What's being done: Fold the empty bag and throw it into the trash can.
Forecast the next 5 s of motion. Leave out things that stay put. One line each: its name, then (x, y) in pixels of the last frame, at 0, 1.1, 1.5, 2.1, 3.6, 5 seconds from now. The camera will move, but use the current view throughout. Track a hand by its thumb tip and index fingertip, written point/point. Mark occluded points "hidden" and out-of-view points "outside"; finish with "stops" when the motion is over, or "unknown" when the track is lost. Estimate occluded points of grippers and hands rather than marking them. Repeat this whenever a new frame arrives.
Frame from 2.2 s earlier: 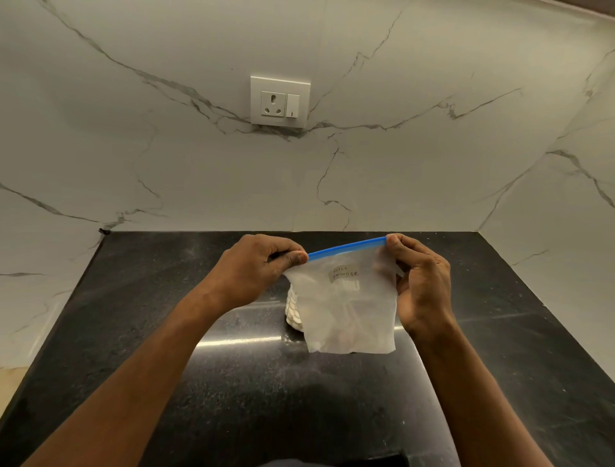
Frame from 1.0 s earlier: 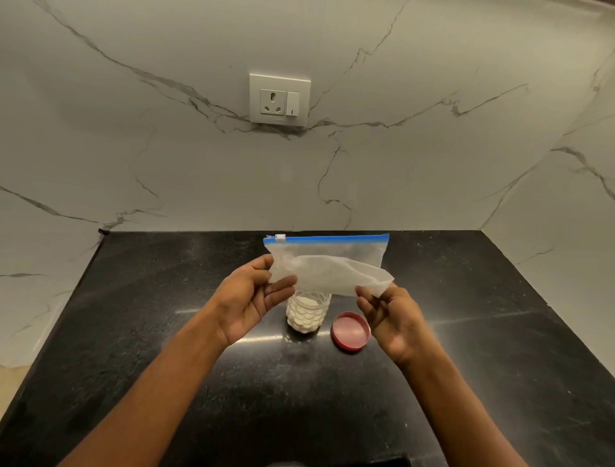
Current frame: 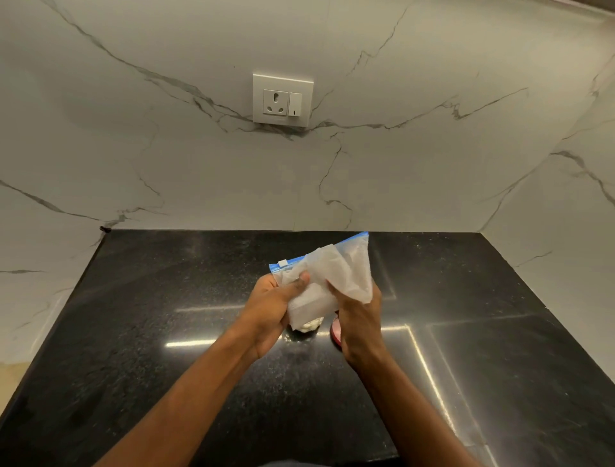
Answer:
clear zip bag with blue seal: (325, 279) (306, 302) (317, 300) (305, 300) outside hidden
left hand: (308, 275)/(312, 273) (299, 296)/(306, 282) (301, 295)/(312, 286) (298, 302)/(283, 281) outside outside
right hand: (330, 272)/(337, 257) (320, 301)/(326, 265) (331, 306)/(327, 302) (317, 306)/(315, 293) outside outside

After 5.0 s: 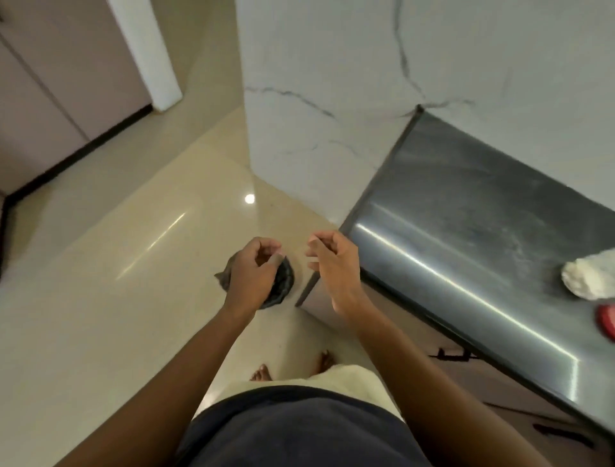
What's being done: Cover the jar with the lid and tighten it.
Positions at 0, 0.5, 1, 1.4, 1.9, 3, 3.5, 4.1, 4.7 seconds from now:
red jar lid: (608, 321) (608, 321) (608, 321) outside outside outside outside outside outside
clear textured jar of white powder: (594, 275) (594, 275) (594, 275) (610, 272) (603, 269) (590, 274) (593, 274) (594, 278) (597, 280)
left hand: (278, 254)/(280, 248) (475, 263)/(480, 258) outside/(594, 256) outside outside outside outside outside outside
right hand: (313, 239)/(311, 237) (547, 279)/(544, 272) outside outside outside outside outside outside outside

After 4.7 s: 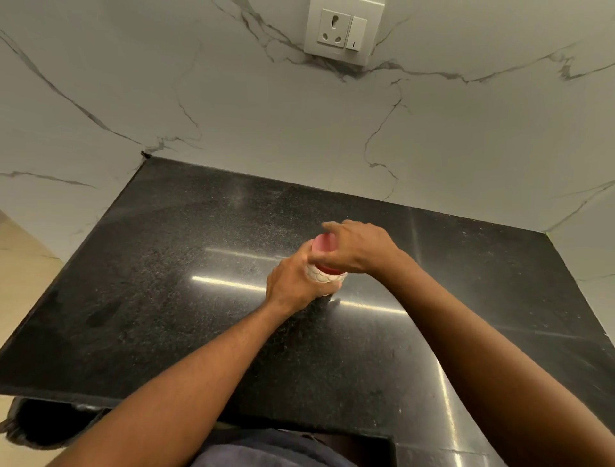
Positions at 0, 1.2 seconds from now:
left hand: (343, 282)/(322, 244) (324, 289)/(315, 256)
right hand: (308, 252)/(330, 232) (311, 284)/(341, 249)

